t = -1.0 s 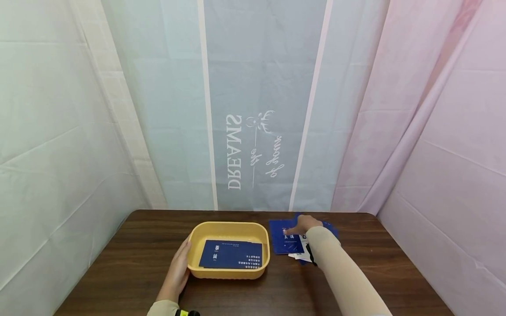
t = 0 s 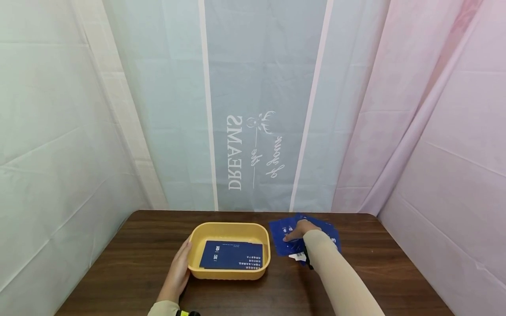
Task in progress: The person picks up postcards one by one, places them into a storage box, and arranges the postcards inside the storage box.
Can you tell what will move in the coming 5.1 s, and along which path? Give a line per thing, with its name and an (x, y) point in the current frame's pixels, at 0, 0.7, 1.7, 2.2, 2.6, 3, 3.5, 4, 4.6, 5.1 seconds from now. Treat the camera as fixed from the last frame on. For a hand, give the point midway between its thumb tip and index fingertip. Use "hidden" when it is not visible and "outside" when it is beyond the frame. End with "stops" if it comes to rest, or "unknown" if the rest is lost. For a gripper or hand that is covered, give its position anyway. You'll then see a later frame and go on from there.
blue postcard with four large white characters: (288, 236) (287, 233) (283, 217) (274, 216) (258, 218) (249, 221) (238, 225) (227, 236) (222, 252) (222, 253)
right hand: (297, 236) (302, 226) (298, 211) (286, 206) (270, 206) (260, 208) (246, 211) (233, 221) (226, 238) (228, 248)

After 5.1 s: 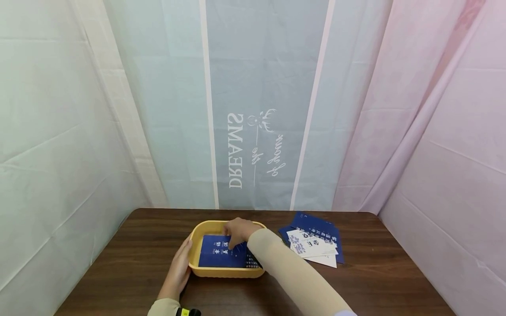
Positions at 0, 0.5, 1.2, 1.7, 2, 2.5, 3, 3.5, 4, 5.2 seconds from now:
right hand: (229, 246) (229, 247) (229, 250) (232, 249) (232, 245) (237, 242) (258, 236) (282, 228) (308, 226) (320, 227)

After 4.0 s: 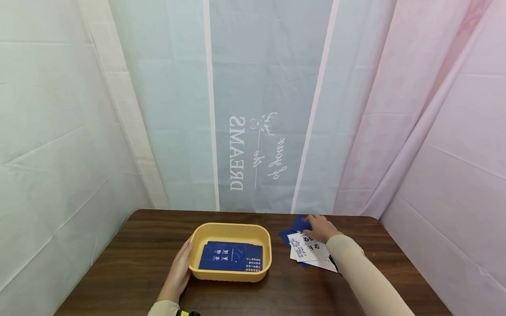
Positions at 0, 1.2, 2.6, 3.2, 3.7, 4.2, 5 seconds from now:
blue postcard with crescent moon and lines of text: (304, 225) (317, 232) (315, 220) (305, 211) (280, 214) (252, 222) (226, 238)
right hand: (309, 230) (320, 231) (330, 221) (318, 216) (294, 214) (269, 216) (239, 230)

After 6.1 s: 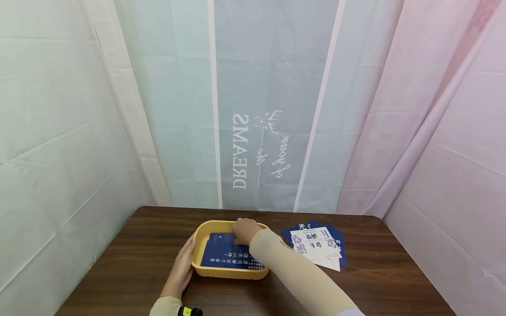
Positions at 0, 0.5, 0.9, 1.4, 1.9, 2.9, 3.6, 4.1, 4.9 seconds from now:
right hand: (239, 243) (239, 243) (240, 242) (239, 243) (239, 242) (256, 236) (291, 232) (315, 240) (319, 242)

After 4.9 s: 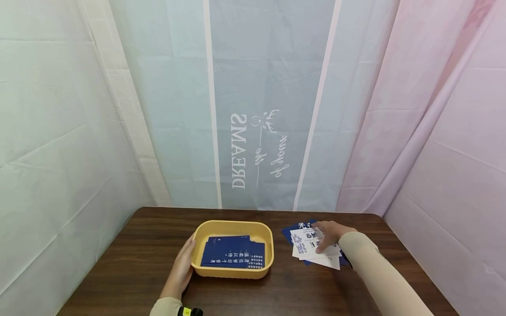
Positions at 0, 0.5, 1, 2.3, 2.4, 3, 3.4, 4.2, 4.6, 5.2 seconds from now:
white postcard with blue floral pattern: (315, 242) (315, 245) (317, 247) (304, 234) (301, 233) (282, 236) (262, 242) (245, 241) (242, 247) (241, 248)
right hand: (319, 241) (318, 241) (319, 238) (314, 221) (311, 221) (288, 222) (268, 225) (253, 226) (248, 234) (247, 238)

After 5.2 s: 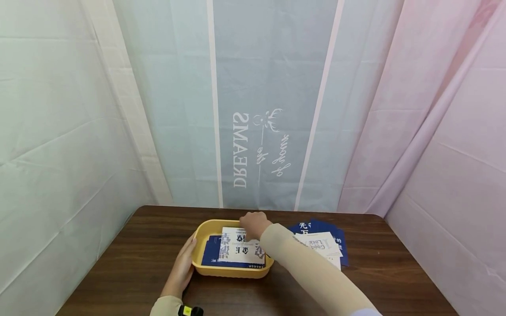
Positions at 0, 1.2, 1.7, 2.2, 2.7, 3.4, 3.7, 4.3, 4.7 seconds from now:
right hand: (248, 237) (252, 240) (252, 237) (256, 231) (278, 229) (303, 239) (311, 246) (319, 248) (319, 244)

